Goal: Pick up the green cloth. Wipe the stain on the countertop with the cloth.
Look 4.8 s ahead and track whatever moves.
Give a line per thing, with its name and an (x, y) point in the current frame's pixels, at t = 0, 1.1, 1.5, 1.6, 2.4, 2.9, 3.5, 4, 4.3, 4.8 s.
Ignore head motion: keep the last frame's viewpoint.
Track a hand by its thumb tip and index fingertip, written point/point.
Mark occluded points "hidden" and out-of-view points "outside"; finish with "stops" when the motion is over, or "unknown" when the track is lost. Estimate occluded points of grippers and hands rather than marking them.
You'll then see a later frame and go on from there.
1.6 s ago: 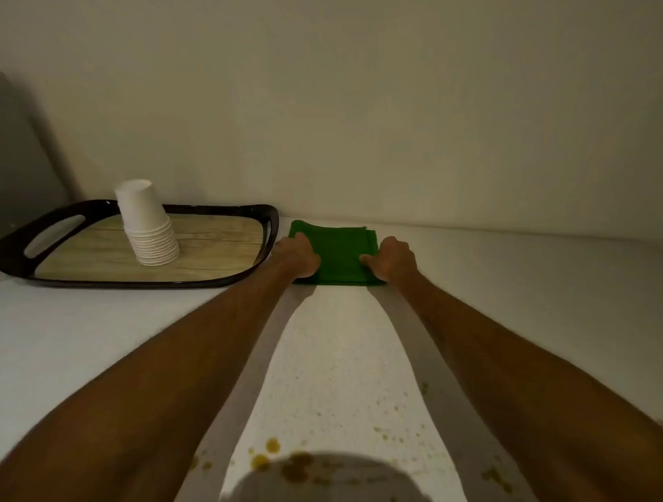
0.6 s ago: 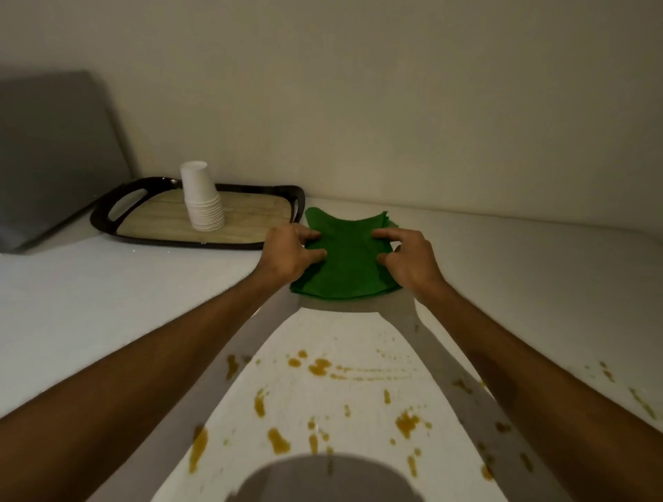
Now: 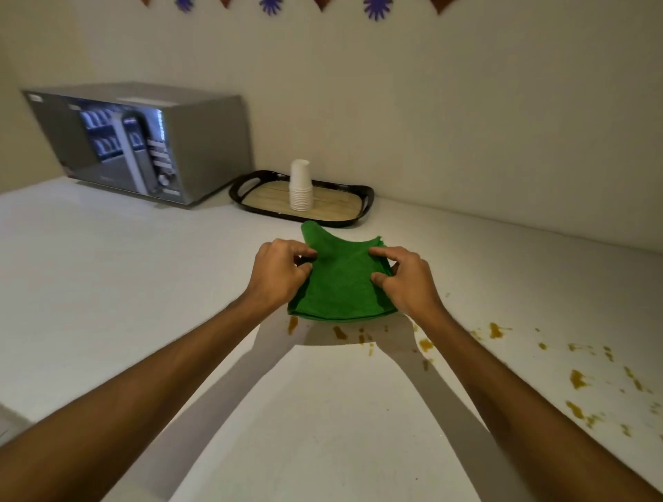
green cloth: (342, 277) (291, 295) (316, 276) (289, 294) (303, 306) (379, 283) (339, 327) (397, 301) (408, 285) (444, 307)
left hand: (310, 263)/(314, 247) (222, 281)/(219, 272) (223, 286)/(222, 269) (221, 283)/(224, 268) (245, 285)/(243, 263) (246, 286)/(244, 264) (262, 286)/(261, 264) (308, 295)/(309, 273) stops
right hand: (374, 275)/(372, 248) (245, 280)/(278, 264) (272, 269)/(300, 255) (251, 290)/(274, 269) (266, 302)/(283, 279) (346, 274)/(364, 260) (299, 320)/(320, 296) (370, 304)/(372, 280) (371, 280)/(385, 266) (416, 305)/(418, 282)

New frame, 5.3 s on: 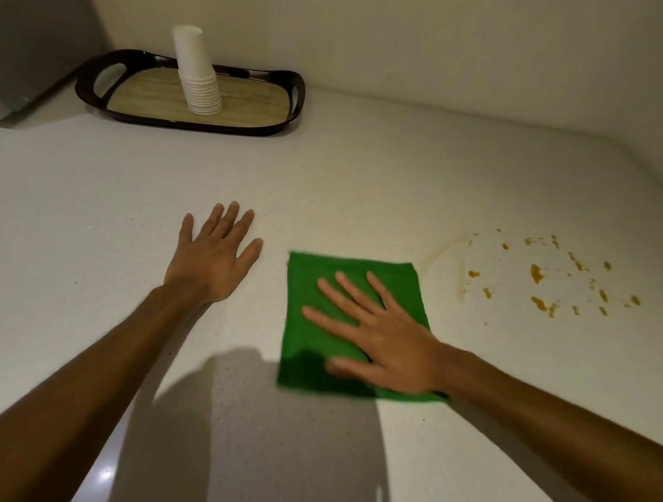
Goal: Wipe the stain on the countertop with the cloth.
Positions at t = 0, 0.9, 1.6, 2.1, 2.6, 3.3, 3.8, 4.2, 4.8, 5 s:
green cloth: (356, 324) (419, 276) (455, 275) (442, 358) (483, 210) (496, 213) (479, 329) (509, 221) (543, 264) (548, 231)
left hand: (254, 241)/(246, 208) (311, 254)/(297, 222) (347, 262)/(331, 229) (350, 266)/(334, 229) (351, 264)/(336, 229) (348, 267)/(337, 231) (372, 263)/(349, 228) (406, 266)/(384, 230) (457, 254)/(434, 224) (460, 260)/(437, 226)
right hand: (335, 352)/(319, 302) (391, 286)/(382, 246) (429, 274)/(427, 237) (418, 383)/(400, 328) (451, 201)/(461, 185) (471, 205)/(477, 186) (471, 341)/(445, 297) (482, 213)/(486, 194) (527, 264)/(511, 231) (522, 225)/(523, 204)

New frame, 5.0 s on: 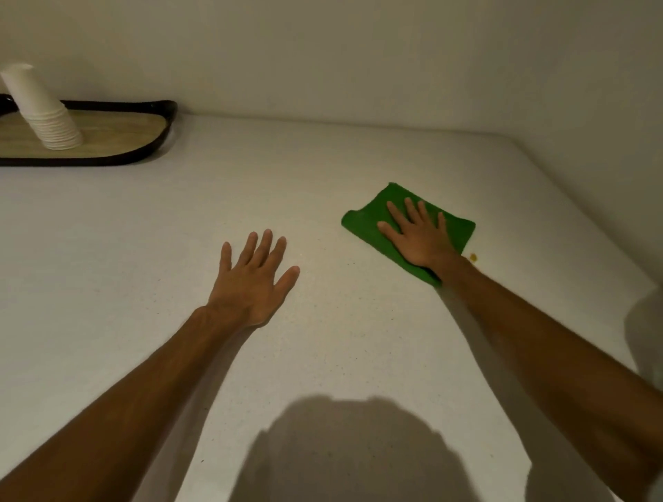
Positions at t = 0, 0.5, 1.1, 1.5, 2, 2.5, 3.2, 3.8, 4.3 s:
green cloth: (410, 229) (403, 279) (413, 365) (453, 254) (451, 364) (430, 237) (462, 241) (442, 283) (370, 271)
left hand: (293, 268)/(281, 236) (293, 269)/(280, 234) (296, 268)/(280, 236) (332, 267)/(308, 235) (353, 269)/(333, 238) (349, 269)/(334, 238) (280, 278)/(268, 242) (274, 276)/(266, 243) (271, 276)/(264, 248)
right hand: (379, 225)/(389, 204) (383, 293)/(365, 254) (378, 378)/(375, 323) (425, 245)/(434, 223) (429, 375)/(416, 322) (398, 229)/(410, 211) (416, 225)/(434, 211) (417, 279)/(411, 247) (333, 257)/(360, 235)

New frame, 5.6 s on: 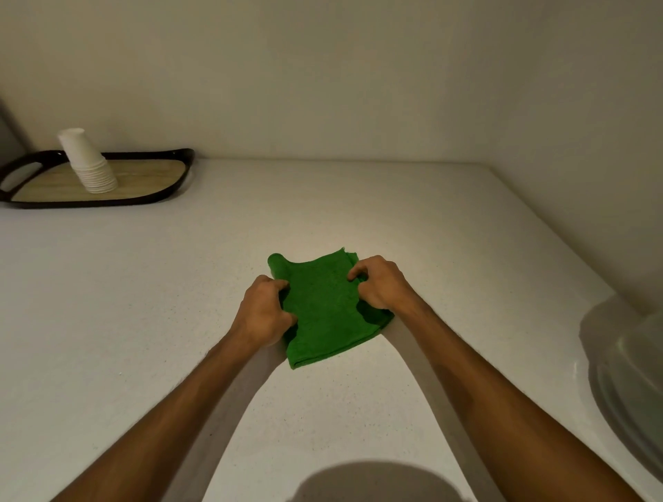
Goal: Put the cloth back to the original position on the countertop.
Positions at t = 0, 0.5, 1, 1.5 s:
green cloth: (325, 305) (281, 243) (238, 186) (234, 181)
left hand: (291, 316)/(286, 289) (243, 246)/(245, 217) (205, 186)/(210, 166) (225, 191)/(225, 179)
right hand: (367, 288)/(349, 273) (326, 242)/(313, 225) (272, 184)/(268, 185) (235, 189)/(244, 181)

